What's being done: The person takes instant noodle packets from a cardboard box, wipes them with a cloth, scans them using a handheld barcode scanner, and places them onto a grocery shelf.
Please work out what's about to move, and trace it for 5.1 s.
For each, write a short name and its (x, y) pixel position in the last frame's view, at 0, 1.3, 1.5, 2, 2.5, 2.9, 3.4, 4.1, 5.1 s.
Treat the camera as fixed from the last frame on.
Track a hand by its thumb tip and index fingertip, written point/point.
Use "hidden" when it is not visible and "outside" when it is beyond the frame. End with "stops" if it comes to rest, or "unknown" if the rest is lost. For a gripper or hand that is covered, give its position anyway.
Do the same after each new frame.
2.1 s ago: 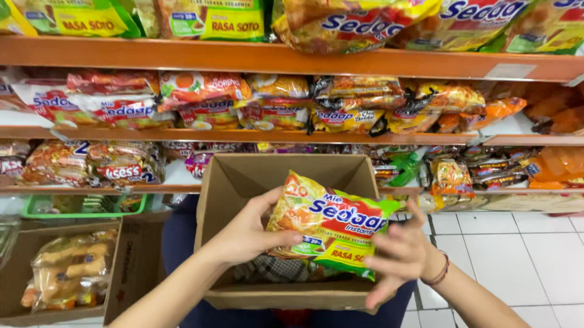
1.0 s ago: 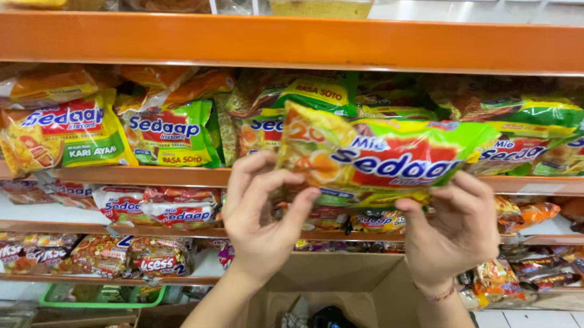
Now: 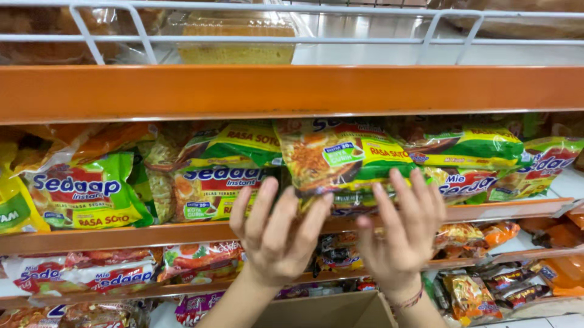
green and yellow Sedaap Soto noodle packet: (345, 155) (337, 146) stops
left hand: (326, 209)/(325, 198) (326, 206)/(325, 170) (329, 227)/(333, 193) (305, 282)/(321, 268) outside outside outside (277, 317)/(282, 307) outside
right hand: (365, 209)/(383, 188) (328, 215)/(344, 178) (329, 231)/(341, 192) (329, 295)/(327, 283) outside outside outside/(326, 316) (346, 316)/(342, 314) (359, 319)/(356, 327)

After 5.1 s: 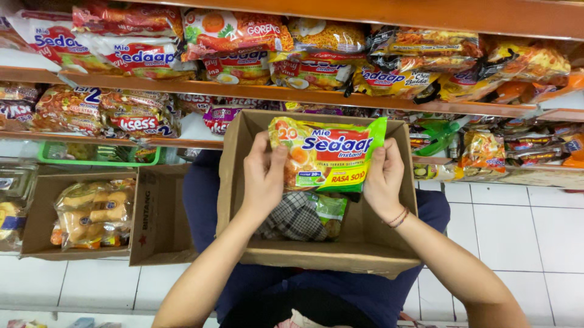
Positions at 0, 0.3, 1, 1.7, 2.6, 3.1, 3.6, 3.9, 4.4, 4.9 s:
green and yellow Sedaap Soto noodle packet: (327, 153) (334, 172) hidden hidden outside outside outside outside outside outside
left hand: (284, 145)/(284, 141) (287, 146)/(288, 148) (279, 143)/(282, 145) (318, 184)/(285, 109) outside outside outside outside outside outside
right hand: (378, 146)/(372, 154) (378, 147)/(371, 154) (337, 176)/(347, 139) (365, 177)/(370, 122) outside outside outside outside outside outside

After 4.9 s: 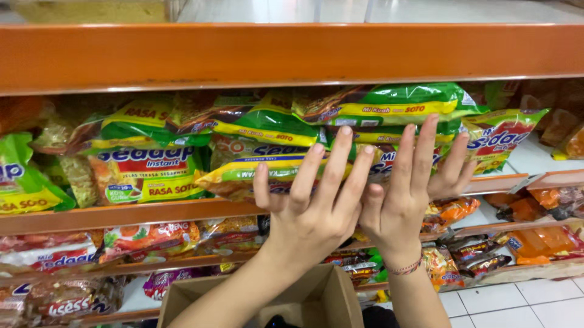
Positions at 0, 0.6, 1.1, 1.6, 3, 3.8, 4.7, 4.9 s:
green and yellow Sedaap Soto noodle packet: outside outside outside outside (288, 318) (308, 279) (281, 315) (275, 313)
pale olive cloth: hidden hidden hidden hidden hidden (230, 303) (236, 314) (255, 317)
left hand: (363, 184)/(364, 144) (281, 280)/(281, 258) (239, 324)/(238, 312) outside/(246, 318) (233, 324)/(236, 313) (260, 292)/(259, 290) (275, 302)/(263, 294) outside/(242, 299)
right hand: (376, 175)/(409, 126) (302, 264)/(301, 235) (249, 314)/(249, 305) outside/(279, 318) (279, 324)/(268, 293) (304, 288)/(312, 267) (293, 324)/(295, 310) (291, 324)/(281, 300)

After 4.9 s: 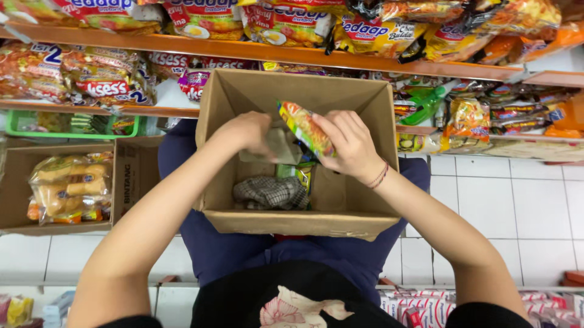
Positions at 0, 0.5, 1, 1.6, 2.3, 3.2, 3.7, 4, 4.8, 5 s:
green and yellow Sedaap Soto noodle packet: (308, 130) (306, 119) (310, 133) (316, 127) (333, 84) (330, 99) (350, 95) (326, 123) (310, 129) (317, 109)
pale olive cloth: (276, 146) (238, 64) (297, 98) (312, 100) (322, 137) (292, 97) (318, 144) (283, 97) (314, 109) (323, 125)
left hand: (272, 160)/(263, 129) (263, 101)/(231, 64) (288, 124)/(282, 83) (298, 126)/(301, 87) (315, 166)/(333, 156) (306, 159)/(293, 110) (305, 165)/(322, 145) (300, 144)/(285, 102) (310, 146)/(333, 128) (319, 163)/(340, 151)
right hand: (320, 146)/(317, 116) (308, 119)/(321, 91) (335, 114)/(309, 101) (348, 105)/(313, 92) (395, 87)/(375, 54) (373, 81)/(366, 61) (383, 82)/(360, 70) (352, 101)/(320, 94) (351, 103)/(321, 94) (357, 92)/(319, 97)

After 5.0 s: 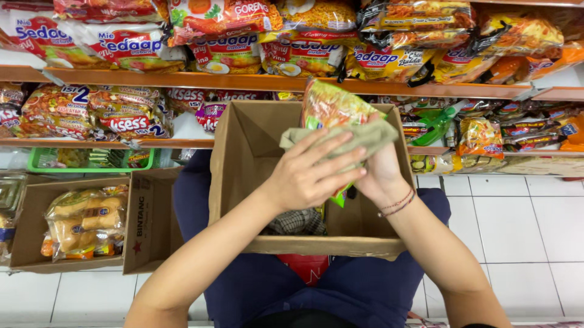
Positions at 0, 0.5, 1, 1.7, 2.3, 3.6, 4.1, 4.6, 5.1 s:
green and yellow Sedaap Soto noodle packet: (338, 128) (390, 118) (377, 159) (373, 153) (387, 138) (377, 150) (350, 169) (337, 144) (353, 175)
black and white checkered cloth: (297, 222) (297, 222) (297, 222) (292, 190) (343, 120) (264, 172) (305, 204) (308, 215) (303, 155)
pale olive cloth: (347, 141) (296, 159) (274, 158) stops
left hand: (343, 178)/(363, 166) (326, 188)/(328, 183) (291, 197)/(295, 187) (285, 183)/(292, 179) (339, 182)/(351, 131) (276, 185)/(263, 157) (334, 227)/(296, 171) (307, 253)/(331, 244) (331, 191)/(327, 154)
right hand: (374, 111)/(338, 117) (450, 101)/(414, 78) (424, 131)/(392, 124) (417, 133)/(389, 122) (407, 130)/(367, 117) (449, 135)/(411, 108) (375, 169)/(363, 123) (372, 138)/(346, 127) (351, 166)/(315, 154)

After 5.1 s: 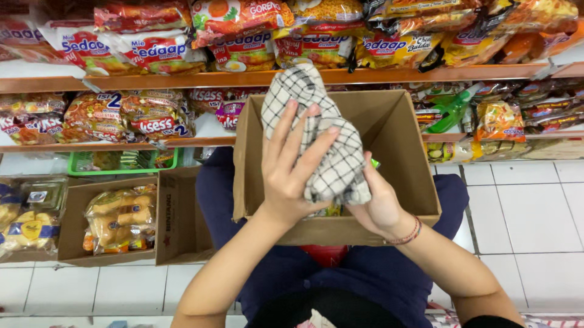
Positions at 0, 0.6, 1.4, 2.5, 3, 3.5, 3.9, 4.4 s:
green and yellow Sedaap Soto noodle packet: (370, 162) (397, 125) (433, 140) (403, 149) (382, 148) (376, 157) (375, 156) (375, 146)
black and white checkered cloth: (315, 137) (298, 149) (299, 203) (299, 203) (299, 203) hidden hidden hidden
black handheld barcode scanner: hidden hidden (355, 170) (346, 168) (300, 133) (336, 156) (339, 160) (336, 154)
left hand: (346, 173)/(339, 138) (292, 184)/(309, 158) (337, 171)/(342, 164) (326, 165)/(334, 159) (308, 159)/(305, 124) (334, 178)/(333, 125) (332, 180)/(334, 129) (332, 175)/(328, 123)
right hand: (367, 153)/(332, 144) (462, 111)/(420, 95) (467, 127)/(450, 121) (432, 149)/(418, 137) (400, 157)/(392, 133) (383, 168)/(372, 145) (383, 168)/(372, 143) (385, 161)/(380, 134)

